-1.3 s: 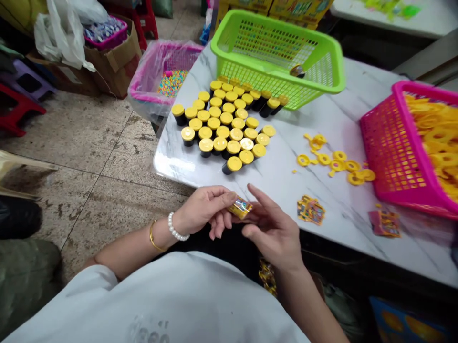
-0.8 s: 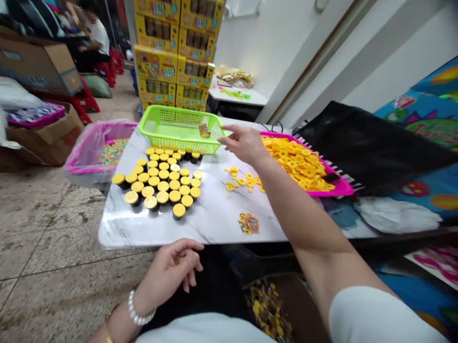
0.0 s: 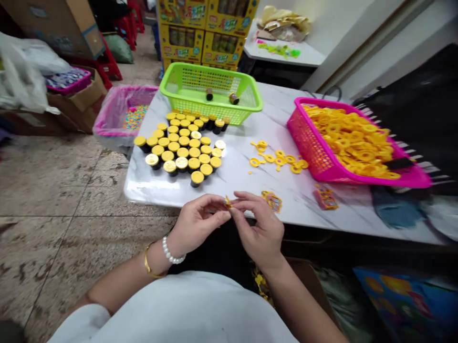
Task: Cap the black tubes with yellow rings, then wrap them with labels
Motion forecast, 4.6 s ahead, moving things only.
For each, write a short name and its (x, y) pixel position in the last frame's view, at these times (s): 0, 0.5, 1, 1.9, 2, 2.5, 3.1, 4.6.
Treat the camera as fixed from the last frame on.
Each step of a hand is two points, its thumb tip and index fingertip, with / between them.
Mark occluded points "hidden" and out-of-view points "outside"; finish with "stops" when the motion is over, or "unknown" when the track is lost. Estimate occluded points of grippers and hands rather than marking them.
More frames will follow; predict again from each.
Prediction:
black tube with yellow cap: (197, 179) (197, 179) (197, 179) (201, 185) (216, 190) (216, 189) (216, 189) (221, 198)
colourful printed sleeve label: (228, 203) (204, 215) (205, 213) (180, 206) (185, 205) (197, 216) (199, 216) (195, 200)
left hand: (231, 214)/(226, 206) (191, 210)/(192, 218) (193, 213)/(192, 215) (180, 208)/(176, 194) (181, 207)/(173, 188) (190, 210)/(186, 203) (179, 213)/(179, 211) (191, 197)/(191, 204)
right hand: (237, 210)/(238, 210) (203, 210)/(210, 222) (206, 210)/(207, 222) (199, 186)/(206, 187) (211, 189)/(218, 183) (201, 214)/(199, 218) (202, 214)/(203, 217) (225, 192)/(221, 186)

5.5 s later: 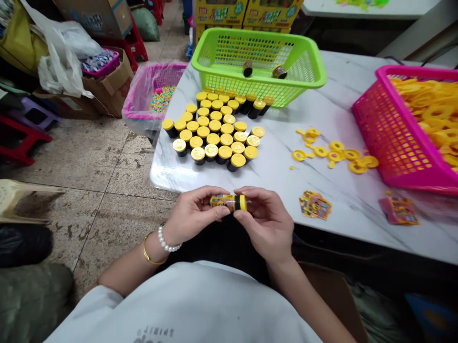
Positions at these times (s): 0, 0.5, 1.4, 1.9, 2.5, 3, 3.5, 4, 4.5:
black tube with yellow cap: (235, 202) (238, 217) (238, 207) (239, 208) (239, 208) (257, 210) (256, 200) (298, 107) (255, 63)
colourful printed sleeve label: (223, 201) (233, 216) (235, 206) (237, 207) (236, 207) (255, 210) (254, 199) (294, 106) (255, 61)
left hand: (234, 212)/(232, 197) (237, 219)/(236, 207) (242, 210)/(242, 203) (240, 209)/(236, 201) (245, 216)/(247, 204) (280, 194)/(266, 202) (276, 186)/(258, 202) (275, 188)/(265, 185) (259, 210)/(257, 213)
right hand: (239, 209)/(249, 197) (238, 227)/(243, 214) (243, 219)/(247, 208) (245, 220)/(249, 206) (250, 209)/(246, 209) (276, 216)/(282, 211) (269, 204)/(275, 200) (314, 88)/(315, 82) (326, 192)/(323, 193)

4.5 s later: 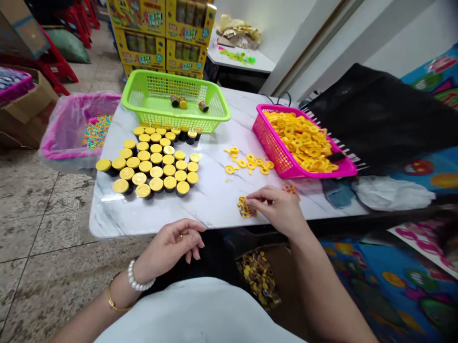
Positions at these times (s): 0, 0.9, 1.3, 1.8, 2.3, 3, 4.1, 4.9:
black tube with yellow cap: (192, 179) (192, 179) (192, 179) (192, 179) (192, 179) (196, 215) (195, 220) (192, 219)
colourful printed sleeve label: (246, 205) (194, 234) (193, 230) (181, 229) (177, 228) (175, 220) stops
left hand: (202, 235)/(205, 234) (191, 231)/(188, 224) (178, 233)/(179, 236) (181, 234)/(176, 238) (176, 225)/(173, 224) (172, 215)/(170, 218) (170, 219)/(170, 223) (172, 220)/(175, 223)
right hand: (247, 199)/(246, 200) (192, 228)/(196, 233) (195, 223)/(194, 235) (184, 233)/(188, 243) (195, 184)/(194, 182) (198, 217)/(198, 205) (196, 223)/(203, 215) (191, 223)/(199, 216)

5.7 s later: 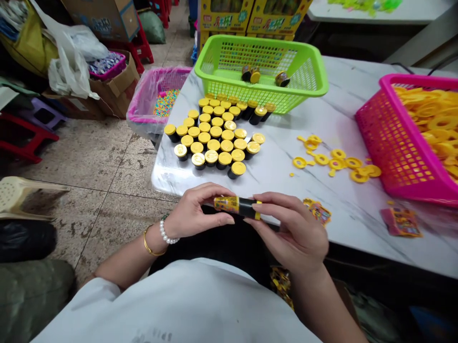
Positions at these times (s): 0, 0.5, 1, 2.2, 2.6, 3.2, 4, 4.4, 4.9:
black tube with yellow cap: (247, 208) (238, 209) (234, 209) (256, 207) (255, 214) (252, 217) (264, 72) stops
colourful printed sleeve label: (227, 204) (230, 209) (229, 209) (255, 205) (255, 213) (252, 217) (264, 72) stops
colourful printed sleeve label: hidden hidden hidden hidden hidden hidden (317, 208) (322, 194) (236, 216)
left hand: (235, 221)/(235, 198) (233, 215)/(233, 194) (238, 219)/(241, 192) (251, 198)/(242, 217) (249, 194)/(236, 209) (253, 193)/(246, 214) (256, 210)/(249, 212) (280, 214)/(263, 206) (236, 211)/(230, 211)
right hand: (248, 216)/(250, 208) (249, 219)/(248, 202) (241, 216)/(244, 202) (262, 210)/(258, 199) (249, 218)/(249, 207) (252, 229)/(245, 225) (327, 209)/(327, 208) (326, 200)/(327, 203) (235, 207)/(238, 217)

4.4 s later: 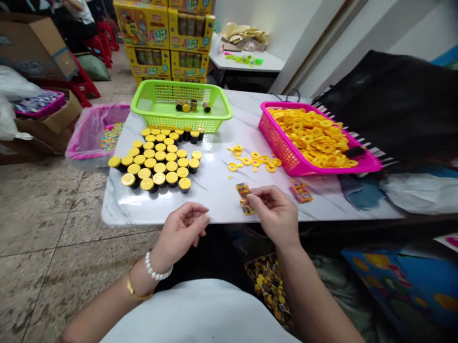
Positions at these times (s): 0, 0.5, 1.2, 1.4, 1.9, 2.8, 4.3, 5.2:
black tube with yellow cap: (185, 185) (185, 185) (185, 185) (185, 185) (186, 187) (193, 210) (186, 224) (187, 231)
colourful printed sleeve label: (244, 191) (188, 228) (182, 231) (176, 226) (169, 224) (173, 212) (181, 224) (184, 230)
left hand: (214, 216)/(208, 213) (184, 225)/(183, 226) (171, 231)/(173, 237) (175, 231)/(175, 232) (168, 221)/(167, 226) (171, 211)/(169, 213) (187, 218)/(187, 218) (183, 218)/(189, 235)
right hand: (246, 195)/(249, 197) (185, 221)/(193, 229) (188, 222)/(188, 231) (179, 227)/(178, 232) (182, 189)/(195, 191) (193, 209)/(198, 204) (193, 228)/(189, 214) (194, 234)/(194, 233)

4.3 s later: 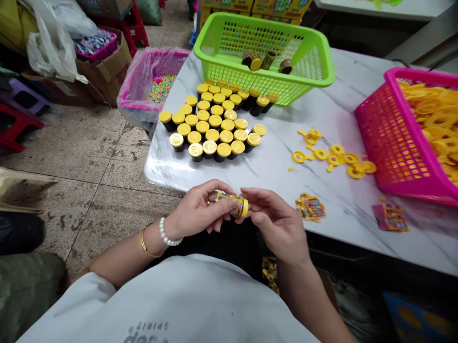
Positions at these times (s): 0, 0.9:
black tube with yellow cap: (234, 205) (234, 214)
colourful printed sleeve label: (229, 203) (233, 212)
left hand: (241, 199)/(235, 199) (244, 200)/(235, 218)
right hand: (245, 213)/(242, 195) (242, 220)/(245, 219)

